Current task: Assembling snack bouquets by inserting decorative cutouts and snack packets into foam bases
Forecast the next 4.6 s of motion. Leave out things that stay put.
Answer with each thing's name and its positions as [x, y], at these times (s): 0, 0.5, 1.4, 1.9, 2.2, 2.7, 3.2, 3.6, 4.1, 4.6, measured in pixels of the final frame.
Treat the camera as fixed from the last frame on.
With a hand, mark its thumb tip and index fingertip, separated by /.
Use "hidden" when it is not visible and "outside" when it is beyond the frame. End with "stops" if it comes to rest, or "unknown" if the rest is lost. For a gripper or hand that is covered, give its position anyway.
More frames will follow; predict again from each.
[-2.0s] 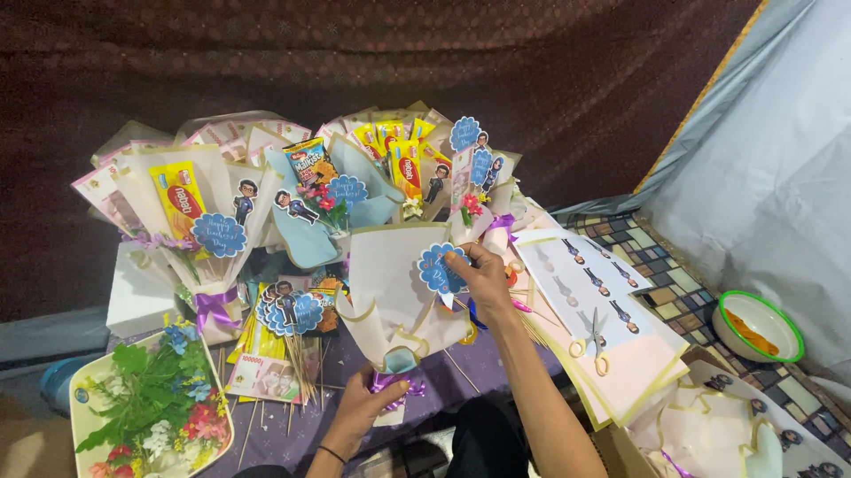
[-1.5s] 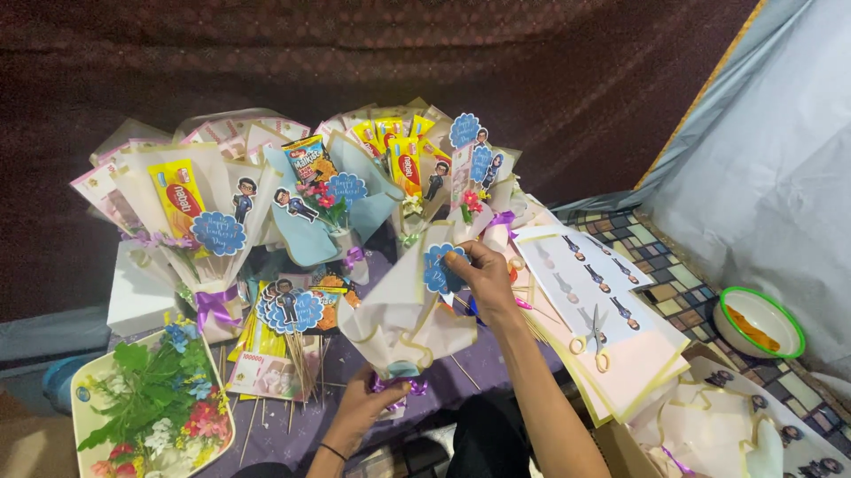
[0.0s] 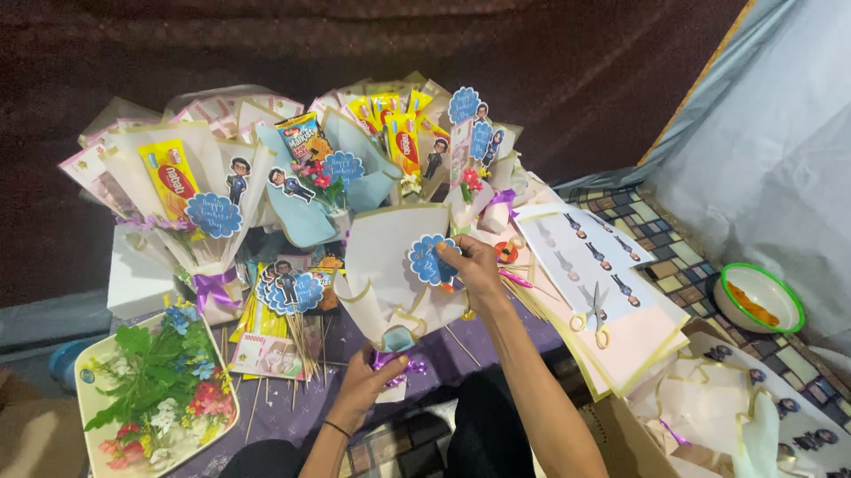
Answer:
white paper bouquet with purple bow: [396, 281] [395, 280] [394, 285] [396, 280] [393, 281] [393, 282] [332, 269] [298, 264] [299, 259] [269, 256]
blue scalloped Teachers' Day topper: [432, 259] [431, 260] [431, 267] [431, 262] [428, 263] [423, 264] [364, 236] [337, 229] [337, 228] [305, 218]
left hand: [402, 364]/[399, 351] [403, 361]/[396, 351] [410, 366]/[397, 349] [411, 361]/[394, 342] [408, 359]/[390, 342] [400, 362]/[387, 351] [364, 347]/[360, 327] [342, 342]/[338, 328] [332, 339]/[333, 332] [318, 328]/[320, 324]
right hand: [439, 250]/[441, 252] [438, 250]/[439, 252] [432, 253]/[436, 258] [431, 250]/[436, 254] [428, 250]/[433, 255] [430, 255]/[431, 252] [410, 281]/[405, 278] [344, 337]/[343, 338] [350, 341]/[353, 328] [354, 339]/[353, 340]

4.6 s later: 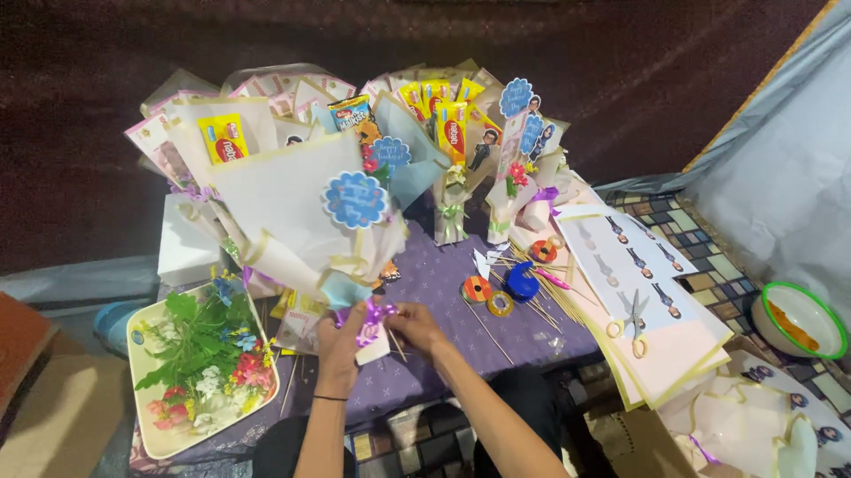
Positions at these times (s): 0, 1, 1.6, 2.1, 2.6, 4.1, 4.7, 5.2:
white paper bouquet with purple bow: [319, 234] [271, 237] [288, 237] [298, 231] [310, 229] [332, 247] [344, 245] [356, 247]
blue scalloped Teachers' Day topper: [355, 199] [300, 199] [322, 204] [335, 202] [345, 201] [366, 219] [378, 218] [393, 220]
Malkist cracker packet on skewer: hidden hidden hidden hidden [454, 281] [454, 281] [448, 281] [432, 280]
Malkist cracker packet on skewer: hidden [370, 279] [375, 271] [389, 283] [418, 283] [478, 278] stops
left hand: [361, 307]/[362, 304] [335, 299]/[333, 288] [344, 306]/[345, 295] [353, 300]/[350, 293] [363, 297]/[359, 290] [362, 307]/[354, 312] [371, 309]/[364, 311] [378, 313]/[368, 306]
right hand: [387, 322]/[387, 323] [417, 307]/[419, 295] [370, 293]/[381, 287] [404, 298]/[403, 292] [430, 298]/[429, 281] [478, 289]/[482, 270] [434, 295]/[449, 303] [420, 299]/[448, 275]

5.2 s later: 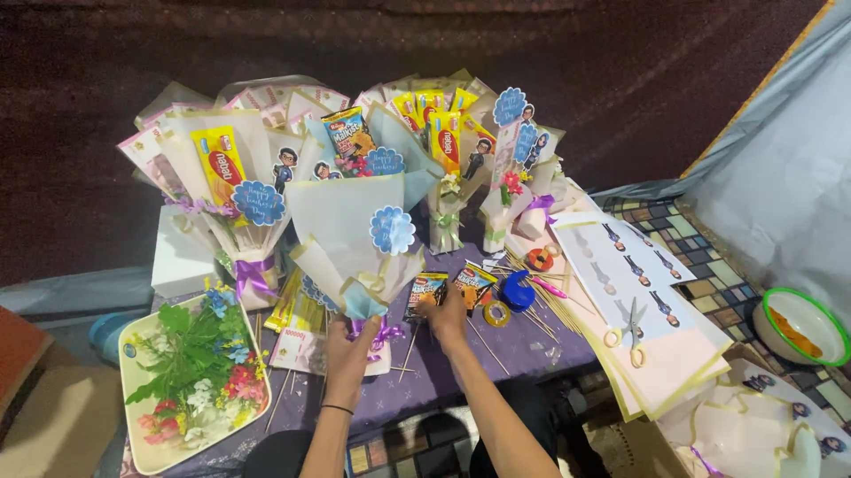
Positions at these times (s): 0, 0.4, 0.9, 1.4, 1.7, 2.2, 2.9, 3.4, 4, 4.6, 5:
white paper bouquet with purple bow: [354, 256] [365, 257] [378, 266] [401, 275] [405, 277] [406, 279] stops
blue scalloped Teachers' Day topper: [391, 230] [401, 234] [411, 244] [437, 256] [442, 262] [442, 266] [452, 269] [453, 275] stops
Malkist cracker packet on skewer: [425, 292] [488, 247] [493, 183] [457, 193] [431, 217] [423, 231] [417, 256] [402, 263] [407, 257] [405, 264] [402, 270]
left hand: [376, 323]/[366, 316] [383, 325]/[366, 310] [397, 336]/[389, 328] [404, 347]/[395, 332] [405, 347]/[393, 329] [405, 348]/[396, 333] stops
right hand: [419, 308]/[448, 284] [489, 249]/[496, 247] [479, 188]/[488, 176] [456, 191]/[469, 164] [437, 215]/[445, 181] [435, 218]/[434, 198] [426, 234]/[423, 223] [417, 235]/[409, 226] [420, 232]/[415, 224] [421, 236]/[418, 230] [418, 240]/[416, 233]

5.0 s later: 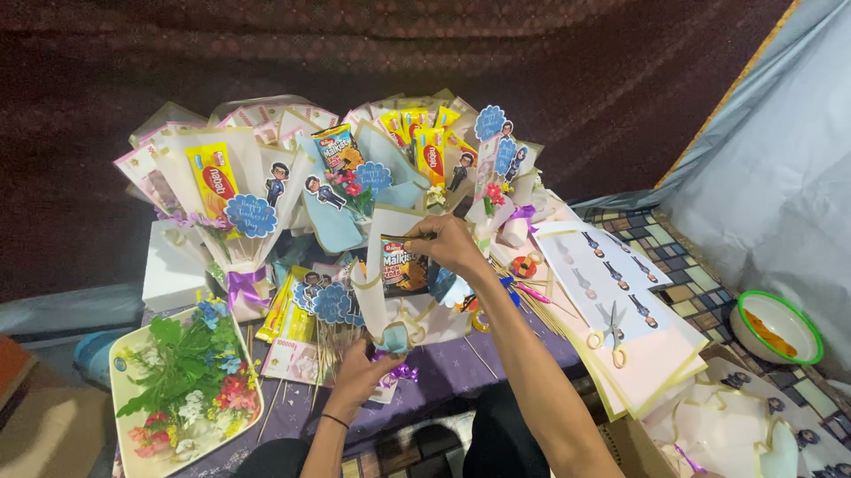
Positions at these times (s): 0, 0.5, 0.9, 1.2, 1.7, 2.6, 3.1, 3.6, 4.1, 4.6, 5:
blue scalloped Teachers' Day topper: [449, 284] [451, 285] [450, 284] [451, 284] [426, 264] [440, 281] [443, 283] stops
Malkist cracker packet on skewer: [404, 264] [407, 270] [410, 268] [412, 266] [387, 259] [399, 267] [407, 270] [407, 269] stops

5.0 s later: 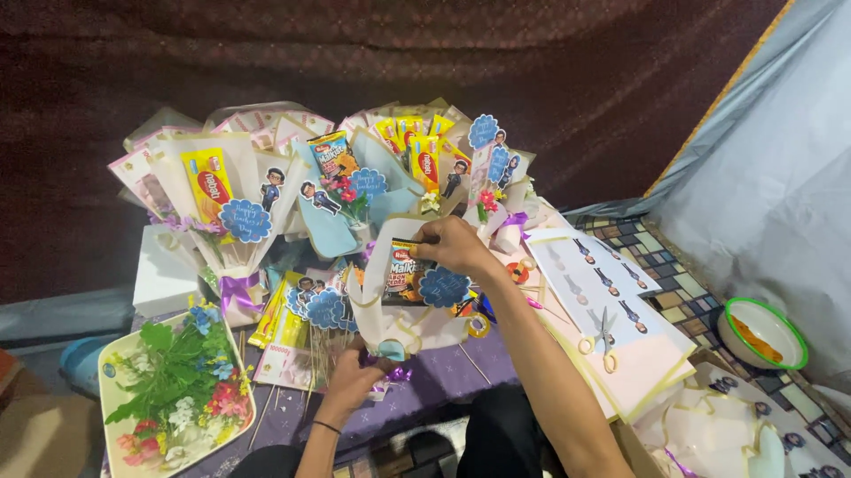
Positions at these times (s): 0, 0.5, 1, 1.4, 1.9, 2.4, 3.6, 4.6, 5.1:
white paper bouquet with purple bow: [402, 299] [400, 295] [398, 293] [401, 294] [397, 290] [341, 275] [307, 274] [349, 276] [371, 292]
blue scalloped Teachers' Day topper: [443, 285] [442, 283] [437, 283] [442, 284] [434, 272] [381, 246] [346, 242] [390, 255] [409, 281]
Malkist cracker packet on skewer: [407, 271] [406, 267] [406, 268] [410, 271] [395, 265] [329, 252] [289, 254] [338, 255] [365, 269]
cartoon teacher cutout on skewer: hidden hidden hidden hidden hidden hidden hidden [525, 199] [368, 231]
left hand: [396, 365]/[388, 344] [395, 364]/[388, 351] [395, 355]/[382, 344] [400, 360]/[386, 339] [395, 360]/[381, 346] [371, 352]/[346, 327] [342, 353]/[334, 326] [357, 356]/[348, 329] [369, 371]/[358, 335]
right hand: [418, 255]/[418, 251] [418, 249]/[421, 244] [416, 247]/[418, 248] [421, 252]/[423, 250] [450, 222]/[445, 210] [392, 314]/[390, 308] [351, 306]/[361, 292] [517, 210]/[520, 199] [367, 234]/[356, 223]

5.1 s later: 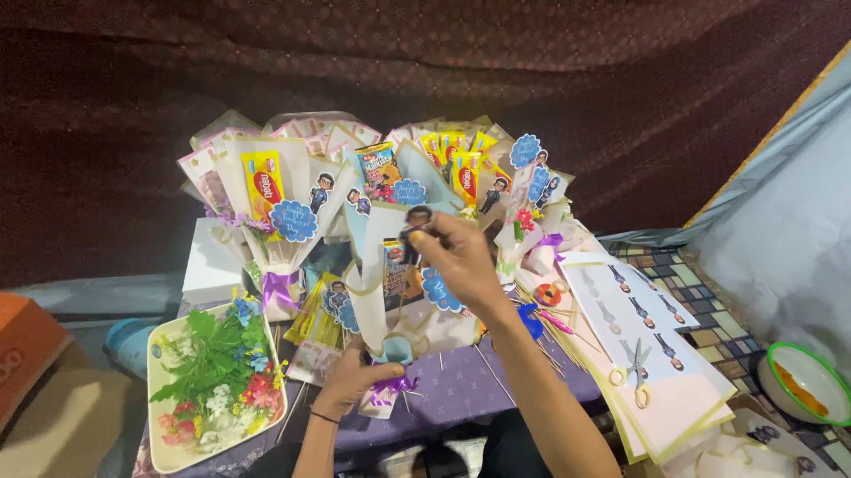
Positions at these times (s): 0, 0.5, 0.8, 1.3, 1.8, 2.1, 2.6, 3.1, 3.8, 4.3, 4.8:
white paper bouquet with purple bow: [404, 295] [414, 298] [413, 298] [407, 296] [411, 297] [406, 295] [408, 298] [415, 299] [409, 297] [403, 288] [368, 280]
blue scalloped Teachers' Day topper: [441, 288] [468, 283] [462, 293] [450, 302] [467, 282] [464, 280] [462, 284] [468, 288] [462, 291] [431, 277] [398, 261]
Malkist cracker packet on skewer: [400, 272] [405, 297] [408, 294] [407, 289] [405, 297] [404, 294] [404, 290] [410, 290] [405, 299] [402, 280] [355, 267]
cartoon teacher cutout on skewer: [415, 235] [374, 261] [382, 251] [392, 258] [382, 268] [387, 267] [376, 271] [376, 273] [374, 281] [364, 264] [316, 267]
left hand: [397, 372]/[388, 336] [401, 380]/[396, 339] [400, 380]/[393, 340] [395, 376]/[390, 347] [396, 380]/[388, 340] [391, 377]/[384, 349] [394, 377]/[387, 351] [399, 379]/[392, 346] [397, 378]/[390, 346] [398, 365]/[383, 346] [395, 353]/[384, 319]
right hand: [414, 237]/[404, 226] [377, 270]/[376, 259] [384, 255]/[389, 258] [395, 264]/[388, 260] [385, 277]/[388, 275] [389, 275]/[386, 274] [380, 278]/[377, 280] [380, 277]/[381, 280] [379, 287]/[385, 292] [389, 265]/[388, 227] [424, 404]/[416, 368]

